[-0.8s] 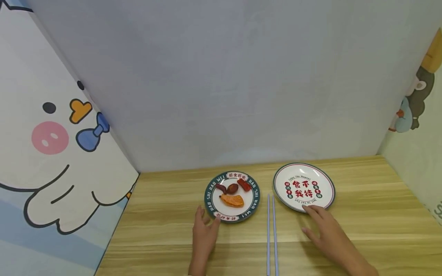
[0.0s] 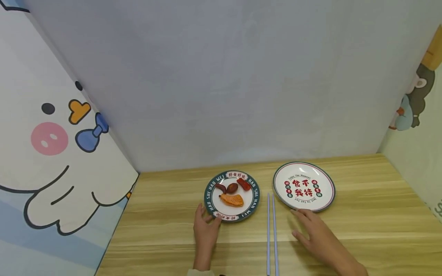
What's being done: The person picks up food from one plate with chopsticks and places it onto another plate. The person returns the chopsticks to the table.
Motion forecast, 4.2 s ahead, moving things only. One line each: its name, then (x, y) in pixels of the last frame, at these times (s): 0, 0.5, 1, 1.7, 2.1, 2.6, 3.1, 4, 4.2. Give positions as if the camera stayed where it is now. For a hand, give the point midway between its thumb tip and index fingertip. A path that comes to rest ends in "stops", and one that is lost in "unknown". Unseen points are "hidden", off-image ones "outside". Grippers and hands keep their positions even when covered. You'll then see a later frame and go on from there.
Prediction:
right hand: (285, 216) (281, 220) (280, 221) (274, 218) (271, 216) (269, 212) (267, 210) (264, 212) (264, 213)

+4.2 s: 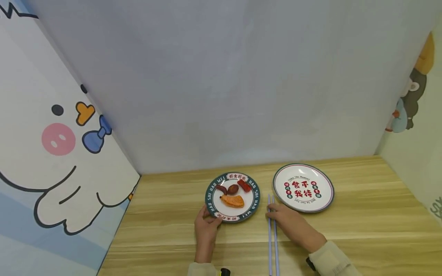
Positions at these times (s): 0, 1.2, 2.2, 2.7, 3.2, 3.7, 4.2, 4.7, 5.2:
pair of light blue chopsticks: (273, 235) (258, 243) (262, 208) (285, 200) (298, 207) (302, 210) (305, 214) (301, 212) (298, 213)
right hand: (264, 213) (268, 224) (271, 217) (273, 212) (273, 209) (271, 208) (269, 207) (270, 203) (269, 203)

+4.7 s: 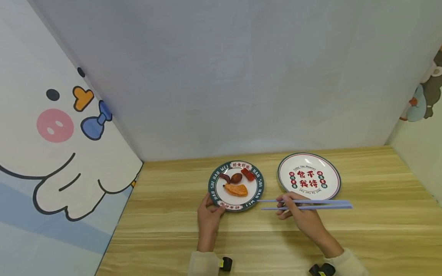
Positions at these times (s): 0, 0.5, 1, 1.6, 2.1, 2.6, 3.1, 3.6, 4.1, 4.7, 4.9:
pair of light blue chopsticks: (306, 205) (303, 205) (299, 205) (292, 202) (286, 202) (279, 203) (275, 202) stops
right hand: (274, 194) (273, 195) (270, 192) (267, 190) (263, 188) (259, 187) (256, 187) stops

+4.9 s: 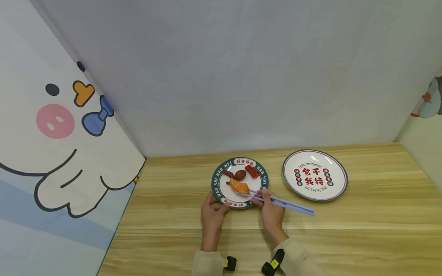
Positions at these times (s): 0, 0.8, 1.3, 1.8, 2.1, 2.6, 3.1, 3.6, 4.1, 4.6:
pair of light blue chopsticks: (276, 202) (281, 201) (285, 201) (289, 201) (290, 201) (292, 201) (295, 199) (302, 199) (312, 197) (323, 196)
orange salmon-like food slice: (240, 187) (243, 186) (246, 186) (250, 184) (251, 184) (252, 187) (255, 185) (261, 182) (270, 178) (281, 175)
right hand: (257, 186) (262, 186) (266, 186) (269, 185) (270, 185) (272, 186) (277, 184) (283, 182) (293, 180) (303, 178)

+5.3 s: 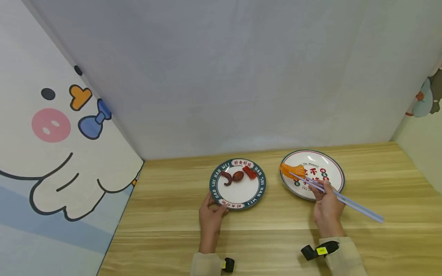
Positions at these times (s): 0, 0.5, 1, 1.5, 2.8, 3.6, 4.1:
pair of light blue chopsticks: (334, 195) (343, 196) (351, 195) (357, 192) (363, 193) stops
orange salmon-like food slice: (293, 171) (301, 169) (308, 167) (315, 164) (321, 166) stops
right hand: (314, 177) (322, 176) (329, 175) (335, 172) (340, 173) (337, 171) (337, 171)

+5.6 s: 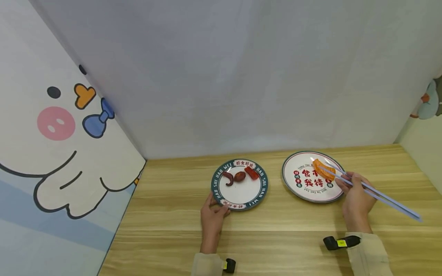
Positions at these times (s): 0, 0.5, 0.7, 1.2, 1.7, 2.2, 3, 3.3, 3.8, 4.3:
pair of light blue chopsticks: (368, 191) (361, 190) (356, 188) (340, 189) (324, 189) (315, 188) (304, 188) (300, 187) (293, 186) (288, 183)
right hand: (341, 168) (332, 168) (328, 167) (311, 170) (295, 171) (288, 172) (278, 174) (275, 174) (271, 173) (267, 172)

